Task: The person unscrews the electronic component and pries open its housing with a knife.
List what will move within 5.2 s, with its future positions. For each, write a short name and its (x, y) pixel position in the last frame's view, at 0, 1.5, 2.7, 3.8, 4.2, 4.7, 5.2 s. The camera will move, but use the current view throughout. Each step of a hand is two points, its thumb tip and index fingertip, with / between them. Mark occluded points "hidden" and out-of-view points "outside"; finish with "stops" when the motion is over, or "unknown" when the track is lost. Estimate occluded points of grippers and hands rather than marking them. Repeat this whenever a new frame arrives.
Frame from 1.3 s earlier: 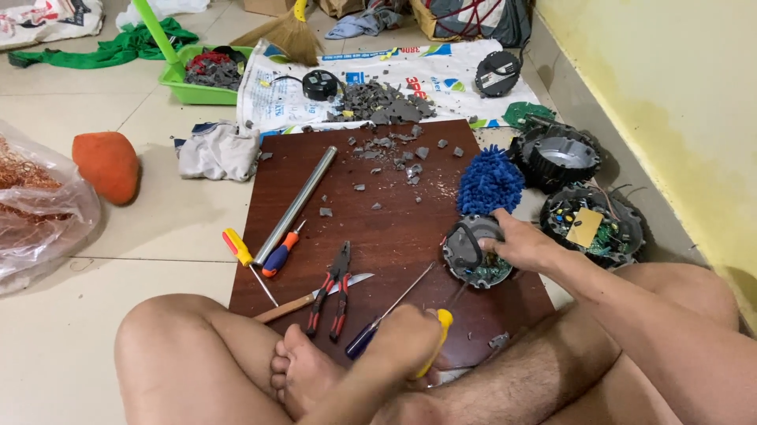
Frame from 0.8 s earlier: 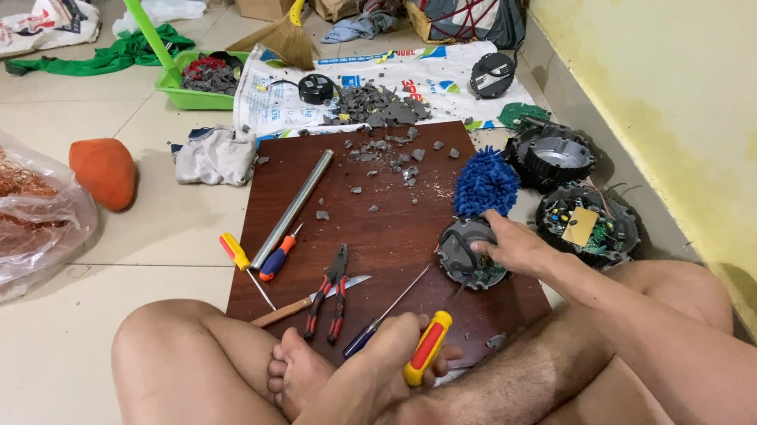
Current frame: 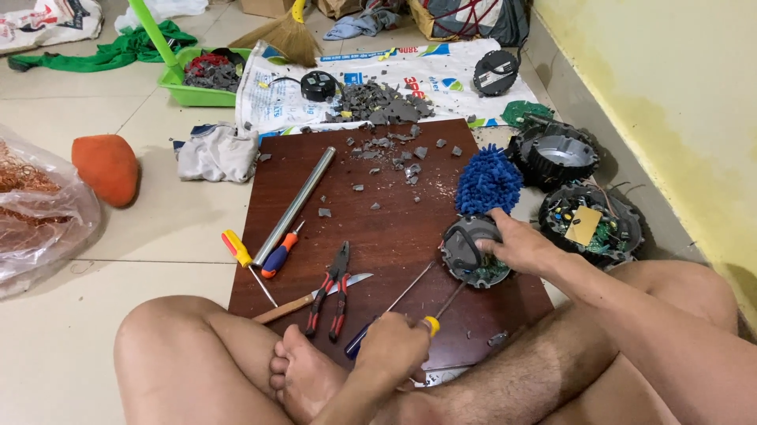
small round grey housing with circuit board and black cable: (475, 251) (476, 251) (474, 254) (484, 257) (423, 263) (435, 267) (489, 265)
large yellow and red screwdriver: (431, 326) (434, 315) (442, 305) (384, 298) (376, 251) stops
left hand: (423, 328)/(427, 352) (422, 333)/(409, 302) (427, 310)/(410, 328) (389, 309)/(379, 311) (381, 282)/(397, 285) (389, 305)/(397, 301) (411, 274)/(403, 283)
right hand: (484, 244)/(489, 222) (484, 243)/(492, 224) (483, 248)/(496, 230) (493, 250)/(508, 240) (433, 281)/(452, 238) (447, 271)/(464, 246) (496, 255)/(518, 271)

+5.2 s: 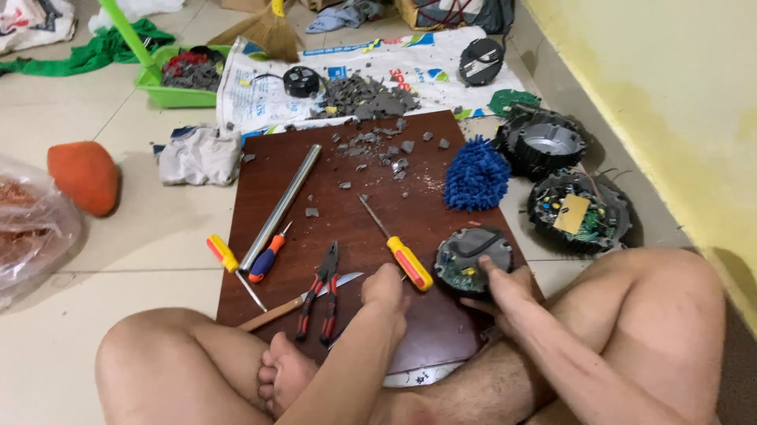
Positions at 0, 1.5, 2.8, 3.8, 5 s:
small round grey housing with circuit board and black cable: (473, 260) (477, 238) (445, 262) (447, 264) (454, 260)
long screwdriver with dark blue handle: hidden (384, 292) (390, 329) (394, 327) (396, 309)
left hand: (395, 272)/(389, 280) (357, 310)/(357, 301) (386, 345)/(393, 341) (388, 334)/(402, 325) (390, 313)/(390, 317)
right hand: (479, 250)/(502, 265) (486, 249)/(496, 244) (461, 230)/(457, 225) (458, 231)/(456, 226) (460, 224)/(462, 222)

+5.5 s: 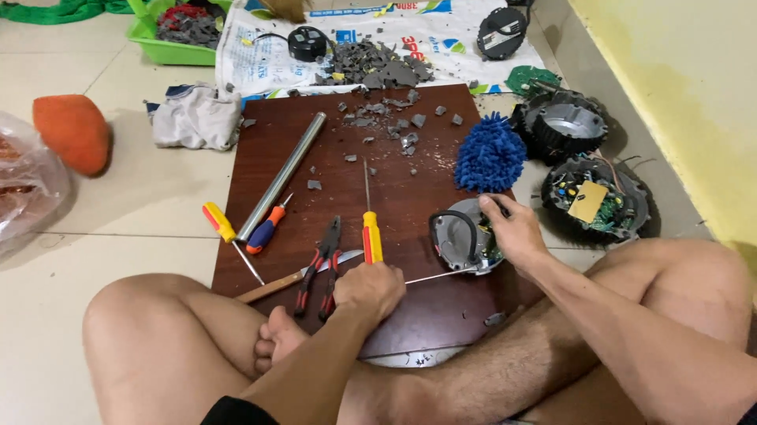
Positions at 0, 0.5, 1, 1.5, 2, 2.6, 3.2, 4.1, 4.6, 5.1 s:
small round grey housing with circuit board and black cable: (468, 236) (470, 231) (466, 246) (470, 249) (476, 247) (480, 248) (472, 235) (482, 240) (493, 228) (477, 244)
long screwdriver with dark blue handle: (416, 280) (427, 290) (427, 303) (440, 300) (451, 298) (463, 295) hidden hidden (436, 281) (442, 278)
left hand: (392, 270)/(380, 287) (410, 297)/(397, 287) (407, 319)/(414, 311) (438, 299)/(428, 297) (431, 342)/(425, 337) (438, 343)/(440, 336) (472, 285)/(476, 294) (457, 285)/(451, 290) (416, 309)/(432, 293) (452, 292)/(451, 299)
right hand: (480, 200)/(480, 198) (498, 201)/(497, 205) (468, 223)/(476, 209) (451, 220)/(465, 210) (473, 216)/(490, 220) (477, 213)/(487, 219) (467, 211)/(481, 207) (485, 207)/(499, 208) (509, 200)/(536, 210) (471, 212)/(487, 212)

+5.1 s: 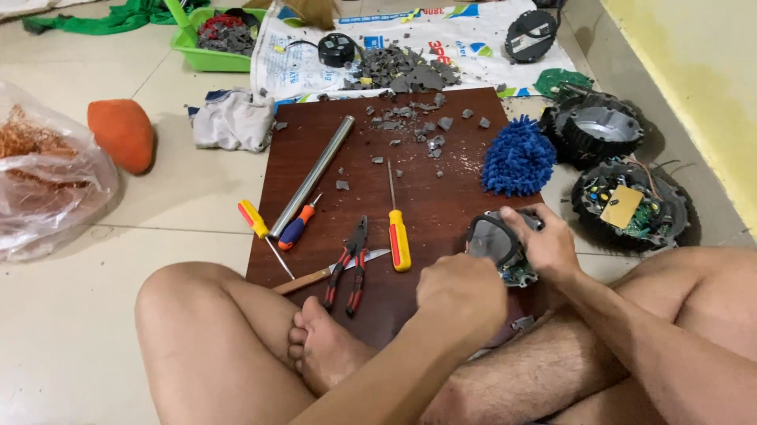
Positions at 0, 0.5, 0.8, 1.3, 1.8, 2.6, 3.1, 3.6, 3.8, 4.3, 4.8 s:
long screwdriver with dark blue handle: (468, 279) (474, 276) (468, 279) (457, 284) (451, 293) (457, 290) (461, 288) (447, 292) (450, 296) (453, 292) (458, 286)
left hand: (478, 292)/(476, 300) (444, 298)/(450, 300) (459, 280)/(461, 287) (438, 304)/(449, 295) (428, 309)/(441, 302) (444, 294)/(447, 295) (432, 304)/(428, 311) (428, 298)/(431, 297) (435, 303)/(436, 298) (488, 302)/(482, 308) (433, 304)/(431, 303)
right hand: (497, 214)/(514, 215) (514, 212)/(529, 217) (500, 211)/(515, 213) (524, 208)/(533, 222) (521, 210)/(530, 223) (490, 213)/(506, 213) (495, 216)/(511, 223) (497, 218)/(511, 223) (488, 220)/(503, 220) (497, 214)/(521, 220) (523, 218)/(535, 216)

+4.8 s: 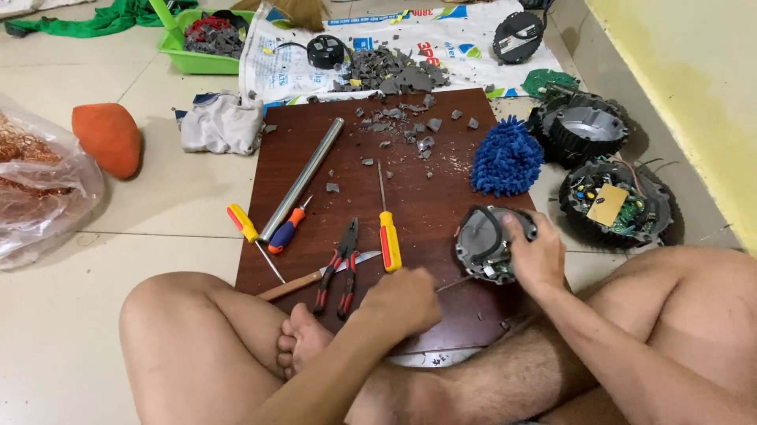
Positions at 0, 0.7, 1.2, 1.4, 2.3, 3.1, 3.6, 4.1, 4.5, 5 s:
small round grey housing with circuit board and black cable: (492, 243) (495, 237) (488, 246) (496, 246) (482, 253) (487, 253) (482, 245) (510, 246) stops
long screwdriver with dark blue handle: (446, 287) (407, 262) (353, 324) stops
red and black pliers: (343, 260) (343, 260) (343, 260) (347, 242) (379, 270) (442, 273) (437, 273) (435, 291) (388, 258) (366, 251)
small white component: hidden hidden hidden hidden hidden hidden hidden (467, 256) (474, 253) (432, 283)
left hand: (422, 305)/(420, 303) (403, 292)/(404, 279) (383, 255)/(369, 241) (352, 258)/(331, 254) (423, 269)/(410, 261) (422, 283)/(417, 281) (440, 293)/(421, 295) (446, 312)/(429, 314) (397, 278)/(381, 272) (440, 295)/(431, 281)
right hand: (509, 218)/(521, 216) (509, 228)/(544, 224) (502, 245)/(534, 245) (501, 241)/(532, 240) (485, 243)/(505, 220) (488, 232)/(494, 214) (513, 231)/(520, 228) (466, 271)/(467, 249) (480, 260)/(483, 249) (442, 282)/(439, 281)

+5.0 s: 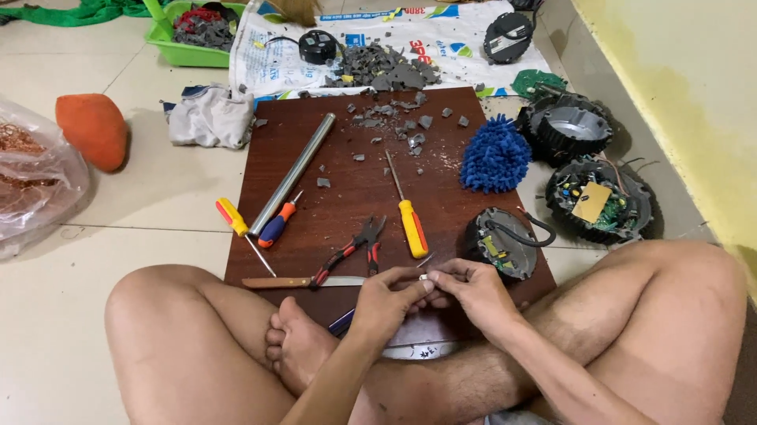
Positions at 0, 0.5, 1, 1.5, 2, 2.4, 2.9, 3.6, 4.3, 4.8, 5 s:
small white component: (423, 277) (424, 281) (424, 283) (420, 276) (420, 277) (422, 280) (421, 283) (422, 278) (439, 273) stops
left hand: (432, 289)/(422, 276) (425, 290)/(423, 278) (424, 292)/(421, 278) (414, 280)/(415, 278) (418, 284)/(416, 274) (422, 290)/(420, 276) (423, 291)/(419, 281) (419, 288)/(415, 275) (404, 281)/(406, 288) (357, 280)/(348, 272) (335, 274)/(334, 268)
right hand: (433, 276)/(430, 275) (432, 275)/(428, 277) (434, 276)/(429, 274) (434, 274)/(434, 281) (430, 285)/(428, 281) (433, 285)/(428, 282) (431, 285)/(430, 284) (425, 283)/(424, 277) (436, 272)/(436, 278) (440, 265)/(430, 265) (441, 263)/(433, 264)

